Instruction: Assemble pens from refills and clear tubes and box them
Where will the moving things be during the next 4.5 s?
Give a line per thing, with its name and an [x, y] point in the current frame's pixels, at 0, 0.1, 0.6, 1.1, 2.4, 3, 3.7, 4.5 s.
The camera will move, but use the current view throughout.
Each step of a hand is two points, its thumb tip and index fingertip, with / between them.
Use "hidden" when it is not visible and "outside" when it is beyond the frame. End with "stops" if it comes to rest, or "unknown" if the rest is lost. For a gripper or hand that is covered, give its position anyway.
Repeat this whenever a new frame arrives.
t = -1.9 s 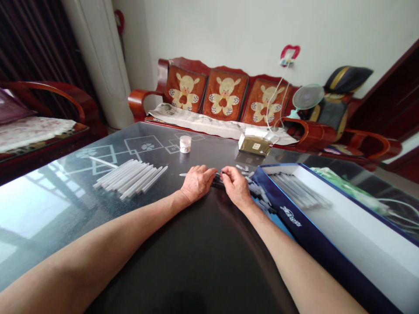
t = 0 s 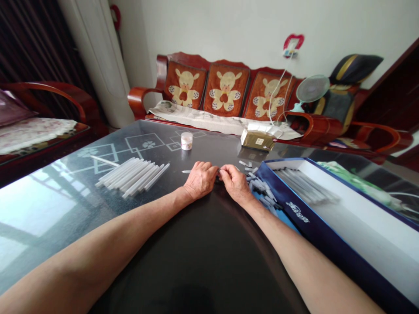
clear pen tube: [201, 173] [201, 173] [201, 172] [202, 172] [205, 159] [201, 155] hidden hidden
left hand: [217, 172]/[217, 174] [217, 173]/[217, 175] [217, 173]/[217, 174] [217, 173]/[218, 173] [207, 151]/[207, 159] [202, 156]/[205, 151] [220, 178]/[218, 177] [220, 177]/[218, 177]
right hand: [222, 171]/[220, 172] [222, 169]/[220, 173] [223, 172]/[222, 173] [224, 172]/[222, 173] [221, 169]/[218, 177] [234, 162]/[228, 163] [252, 192]/[254, 196] [253, 194]/[253, 197]

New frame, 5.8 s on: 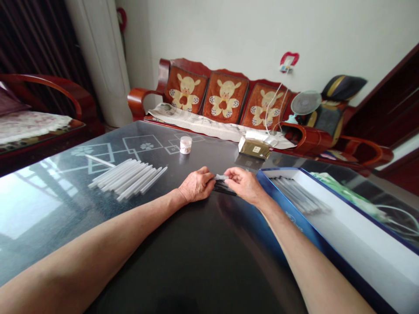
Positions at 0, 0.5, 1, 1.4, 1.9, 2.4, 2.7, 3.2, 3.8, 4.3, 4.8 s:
clear pen tube: [207, 178] [208, 178] [208, 177] [208, 177] [209, 177] [219, 177] [285, 163] hidden hidden hidden hidden
left hand: [214, 181]/[213, 182] [216, 181]/[213, 183] [215, 181]/[209, 184] [213, 183]/[210, 185] [214, 183]/[211, 184] [216, 179]/[220, 169] [212, 176]/[221, 164] [205, 173]/[211, 166] [191, 167]/[193, 165] [171, 170]/[171, 165] [181, 173]/[184, 172]
right hand: [226, 181]/[224, 177] [223, 178]/[220, 178] [222, 179]/[220, 179] [221, 181]/[220, 179] [221, 181]/[222, 181] [227, 176]/[224, 176] [301, 171]/[297, 171] [313, 181]/[325, 196] [226, 195]/[220, 194] [233, 196]/[225, 192] [229, 197]/[224, 195]

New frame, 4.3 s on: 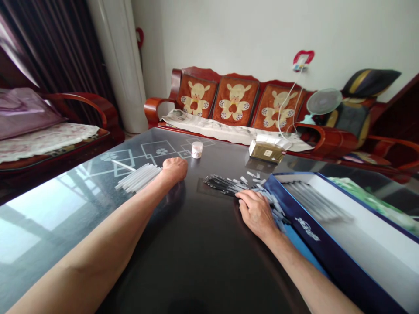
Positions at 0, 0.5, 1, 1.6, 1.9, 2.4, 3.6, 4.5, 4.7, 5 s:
clear pen tube: hidden [186, 191] [198, 197] [210, 190] [212, 189] [214, 191] [216, 193] stops
black pen refill: hidden hidden [228, 200] [232, 196] [233, 192] [236, 196] hidden hidden hidden hidden
left hand: [184, 174]/[184, 170] [193, 177]/[196, 176] [195, 190]/[204, 196] [215, 192]/[218, 195] [223, 186]/[224, 188] [232, 197]/[232, 199] [232, 193]/[238, 187] [235, 195]/[236, 193] stops
right hand: [243, 200]/[236, 196] [240, 201]/[235, 199] [239, 201]/[236, 201] [244, 196]/[241, 198] [247, 194]/[243, 194] [241, 197]/[237, 197] [261, 197]/[256, 189] [275, 174]/[268, 171] [274, 196]/[267, 197] [256, 200]/[251, 199]

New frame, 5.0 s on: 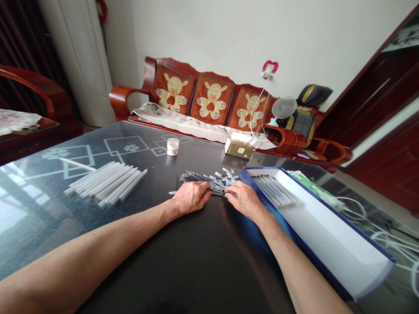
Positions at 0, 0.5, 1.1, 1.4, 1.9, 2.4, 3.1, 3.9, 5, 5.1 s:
clear pen tube: [189, 192] [192, 190] [192, 190] [192, 190] [193, 186] [193, 186] [194, 186] [193, 186] [203, 173] [204, 173]
left hand: [210, 192]/[209, 190] [209, 191]/[209, 192] [208, 193]/[207, 195] [207, 192]/[205, 195] [209, 188]/[209, 188] [209, 188]/[209, 189] [209, 189]/[208, 191] [210, 190]/[209, 191] [207, 171]/[204, 180] [209, 171]/[208, 174]
right hand: [229, 194]/[225, 193] [215, 192]/[215, 190] [213, 193]/[211, 190] [212, 191]/[211, 189] [213, 188]/[212, 187] [213, 188]/[213, 187] [215, 187]/[214, 188] [216, 185]/[213, 191] [211, 190]/[210, 192] [208, 194]/[208, 196]

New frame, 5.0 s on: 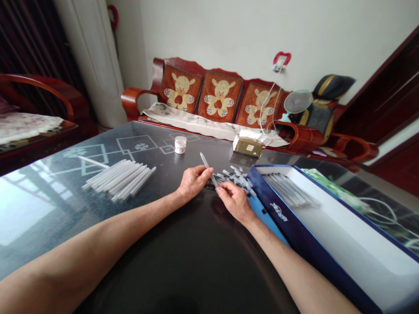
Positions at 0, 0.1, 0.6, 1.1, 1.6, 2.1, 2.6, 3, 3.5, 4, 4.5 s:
clear pen tube: [209, 171] [211, 171] [198, 184] [199, 186] [201, 187] [200, 188] [200, 187] [200, 187] [201, 188] [292, 160] hidden
clear pen cap: hidden hidden hidden hidden [227, 187] [218, 201] stops
left hand: [214, 169]/[212, 178] [216, 169]/[215, 172] [215, 178]/[215, 176] [217, 186]/[214, 185] [218, 188]/[217, 186] [217, 190]/[217, 187] [216, 189]/[214, 189] [214, 190]/[212, 191] [217, 188]/[219, 186] [211, 186]/[225, 175] [208, 180]/[215, 175]
right hand: [218, 188]/[218, 191] [215, 192]/[215, 194] [242, 187]/[240, 189] [247, 191]/[244, 190] [230, 188]/[226, 187] [229, 188]/[225, 187] [227, 187]/[222, 184] [225, 188]/[220, 187] [223, 189]/[220, 188] [305, 173]/[301, 175] [311, 188]/[311, 190]

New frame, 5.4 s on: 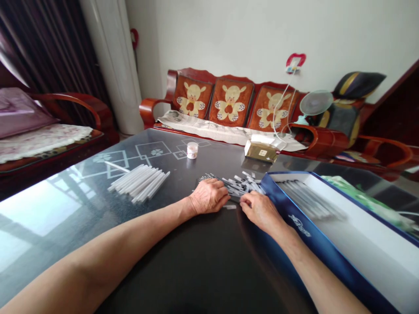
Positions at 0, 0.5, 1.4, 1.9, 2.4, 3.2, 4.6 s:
clear pen tube: hidden hidden [203, 188] [199, 193] [206, 187] [213, 189] [209, 195]
black pen refill: [233, 201] [233, 201] [233, 201] [234, 200] [239, 190] [235, 193] hidden
left hand: [231, 196]/[222, 196] [173, 171]/[172, 167] [194, 181]/[200, 181] [203, 196]/[205, 193] [209, 189]/[217, 191] [228, 193]/[233, 194] [227, 198]/[232, 194]
right hand: [243, 201]/[241, 205] [244, 200]/[242, 205] [246, 201]/[242, 206] [245, 200]/[242, 206] [250, 193]/[248, 195] [238, 192]/[236, 193] [279, 212]/[273, 211]

